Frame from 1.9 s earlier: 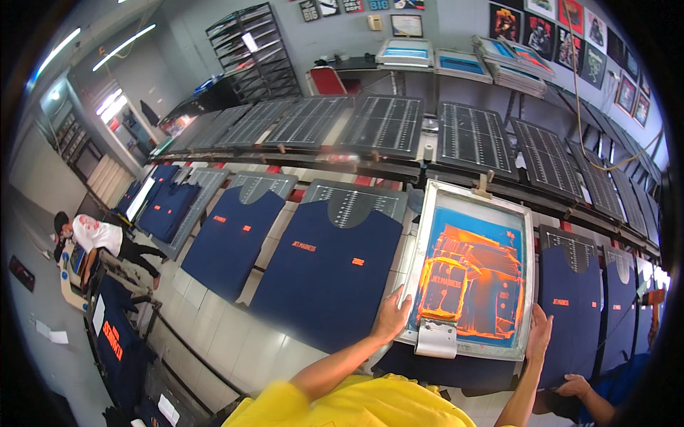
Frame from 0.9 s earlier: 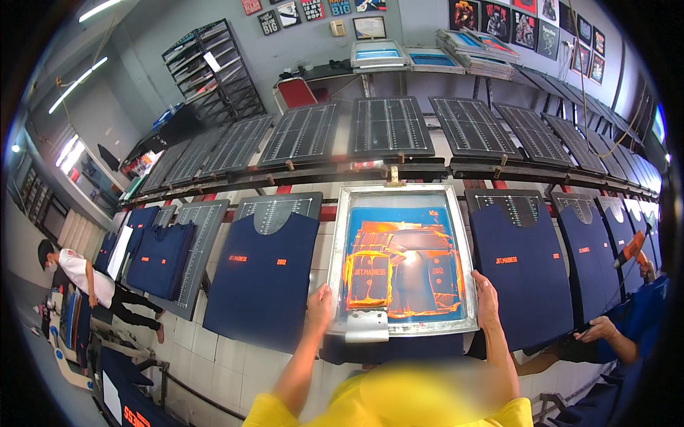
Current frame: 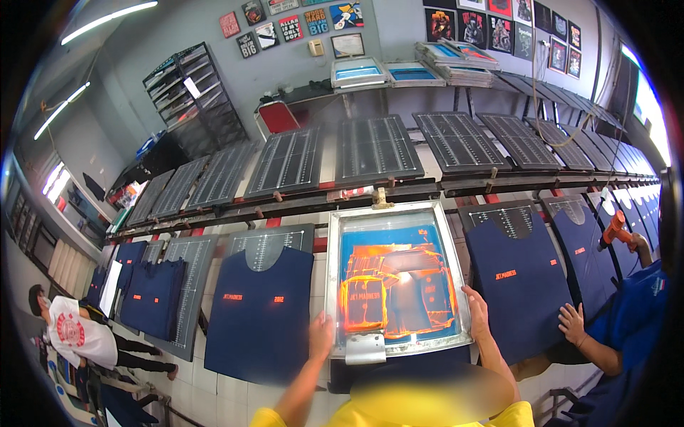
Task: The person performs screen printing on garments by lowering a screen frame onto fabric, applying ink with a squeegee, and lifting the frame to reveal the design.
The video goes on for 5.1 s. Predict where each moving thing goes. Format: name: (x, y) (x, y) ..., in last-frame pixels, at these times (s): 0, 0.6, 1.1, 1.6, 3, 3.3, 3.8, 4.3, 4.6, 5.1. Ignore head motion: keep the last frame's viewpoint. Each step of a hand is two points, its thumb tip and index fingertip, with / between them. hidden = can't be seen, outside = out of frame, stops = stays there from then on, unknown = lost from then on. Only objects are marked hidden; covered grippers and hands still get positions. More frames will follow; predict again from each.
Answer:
small metal-handled squeegee: (366, 348) (370, 347) (371, 322) (368, 289) (364, 286) (367, 339) (364, 282) (369, 347) stops
left hand: (328, 317)/(325, 311) (322, 348)/(325, 349) (370, 356)/(381, 360) (368, 360)/(376, 366) (347, 291)/(355, 282) (351, 350)/(358, 336) (351, 283)/(357, 278) (357, 360)/(362, 346) (354, 359)/(358, 345) (331, 320)/(328, 311)
right hand: (471, 298)/(463, 290) (390, 363)/(384, 341) (380, 332)/(374, 319) (373, 293)/(373, 280) (375, 292)/(372, 286) (384, 344)/(376, 335) (379, 288)/(374, 280) (382, 358)/(374, 340) (373, 362)/(380, 342) (461, 303)/(468, 292)

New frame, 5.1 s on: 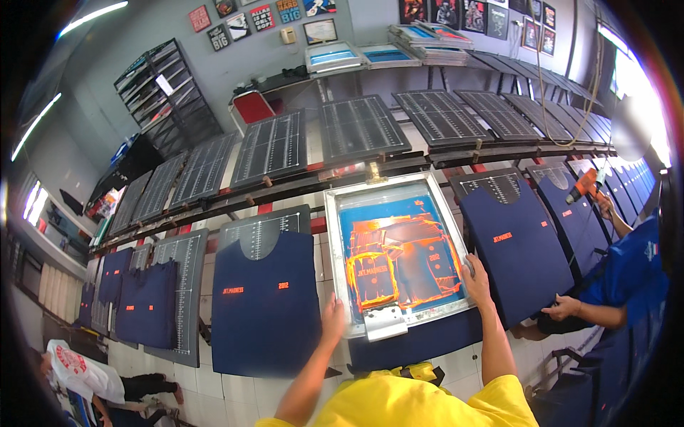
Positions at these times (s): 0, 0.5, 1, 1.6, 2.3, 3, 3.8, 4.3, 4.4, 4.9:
aluminum printing screen with blue mesh and orange ink: (395, 252) (395, 250) (321, 273) (256, 279) (256, 273) (248, 277) (259, 274) (268, 274) (268, 274) (260, 276)
small metal-handled squeegee: (385, 322) (385, 322) (385, 322) (385, 322) (385, 322) (241, 336) (234, 288) (238, 266) (241, 278) (235, 326)
left hand: (339, 301)/(333, 292) (338, 298)/(333, 290) (270, 320)/(270, 309) (215, 308)/(219, 303) (218, 308)/(221, 302) (210, 332)/(216, 331) (251, 343)/(259, 352) (250, 346)/(263, 351) (250, 346)/(263, 352) (220, 332)/(222, 321)
right hand: (464, 268)/(469, 257) (488, 260)/(475, 255) (435, 292)/(422, 280) (340, 293)/(340, 283) (334, 294)/(335, 284) (257, 355)/(246, 333) (246, 297)/(239, 286) (243, 278)/(249, 266) (247, 290)/(251, 276) (248, 332)/(239, 322)

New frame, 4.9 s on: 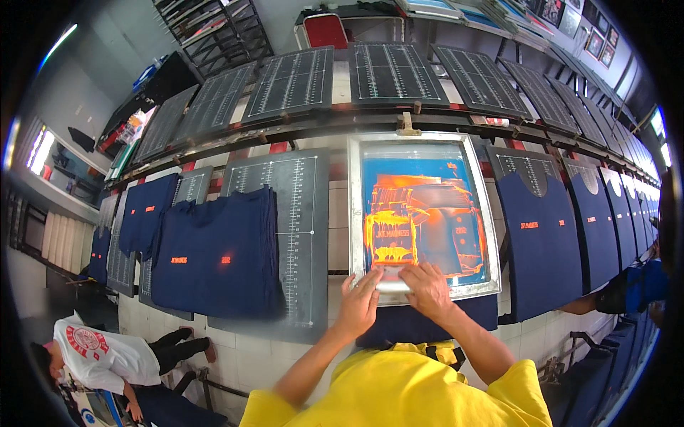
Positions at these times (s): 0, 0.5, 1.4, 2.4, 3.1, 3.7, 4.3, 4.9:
aluminum printing screen with blue mesh and orange ink: (419, 217) (419, 217) (419, 217) (419, 217) (435, 217) (522, 307) (543, 363) (558, 408)
small metal-handled squeegee: (392, 281) (390, 220) (391, 220) (525, 359) stops
left hand: (376, 292)/(379, 277) (374, 225)/(379, 213) (376, 222)/(380, 215) (334, 264)/(332, 253) (342, 265)/(347, 258) (447, 308)/(448, 296) (508, 294)/(507, 293) (570, 330)/(568, 328)
right hand: (413, 288)/(405, 276) (403, 228)/(400, 217) (410, 223)/(404, 218) (475, 254)/(484, 246) (495, 251)/(492, 250) (527, 382)/(526, 379) outside/(498, 424) outside

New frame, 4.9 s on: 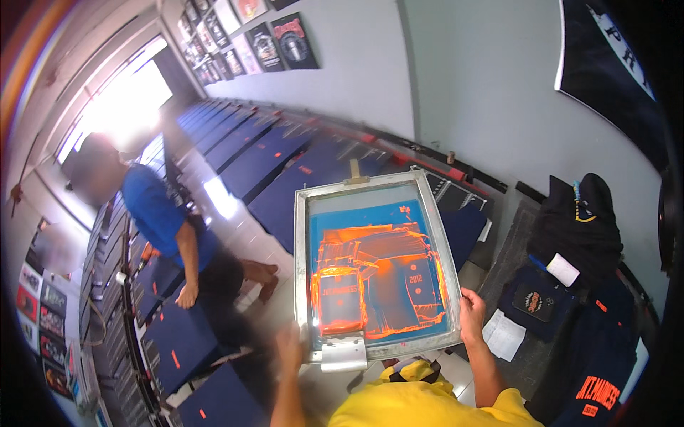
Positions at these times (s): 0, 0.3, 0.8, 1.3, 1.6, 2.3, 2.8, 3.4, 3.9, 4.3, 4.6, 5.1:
aluminum printing screen with blue mesh and orange ink: (374, 267) (415, 245) (416, 229) (416, 227) (416, 229) (410, 221) (410, 223) (413, 223) (413, 227) (412, 226) (409, 221) (409, 221)
small metal-handled squeegee: (343, 353) (343, 353) (343, 353) (343, 353) (343, 353) (343, 353) (372, 271) (400, 228) (400, 223) (369, 263) (360, 278) (392, 225)
left hand: (292, 325)/(293, 319) (328, 264)/(332, 260) (340, 221)/(347, 224) (344, 222)/(350, 223) (339, 225)/(349, 221) (340, 224)/(346, 221) (338, 269)/(340, 284) (346, 270)/(349, 281) (343, 267)/(347, 280) (340, 262)/(345, 274) (333, 255)/(345, 247) (372, 205)/(382, 205)
right hand: (461, 299)/(458, 290) (478, 307)/(480, 297) (463, 310)/(466, 300) (464, 308)/(466, 300) (463, 309)/(465, 301) (436, 287)/(447, 280) (364, 270)/(369, 251) (394, 230)/(399, 216) (396, 224)/(405, 221) (367, 260)/(371, 244) (357, 271)/(358, 259) (393, 223)/(392, 215)

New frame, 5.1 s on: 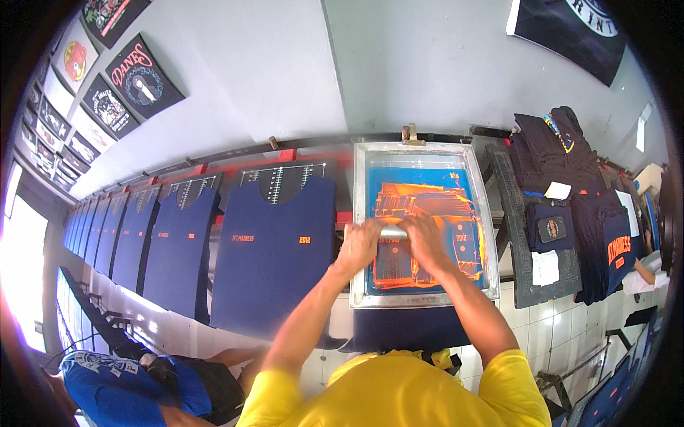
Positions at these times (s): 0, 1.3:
small metal-handled squeegee: (392, 231) (397, 292)
left hand: (375, 232)/(383, 225) (388, 310)/(392, 296)
right hand: (405, 236)/(399, 228) (405, 311)/(405, 290)

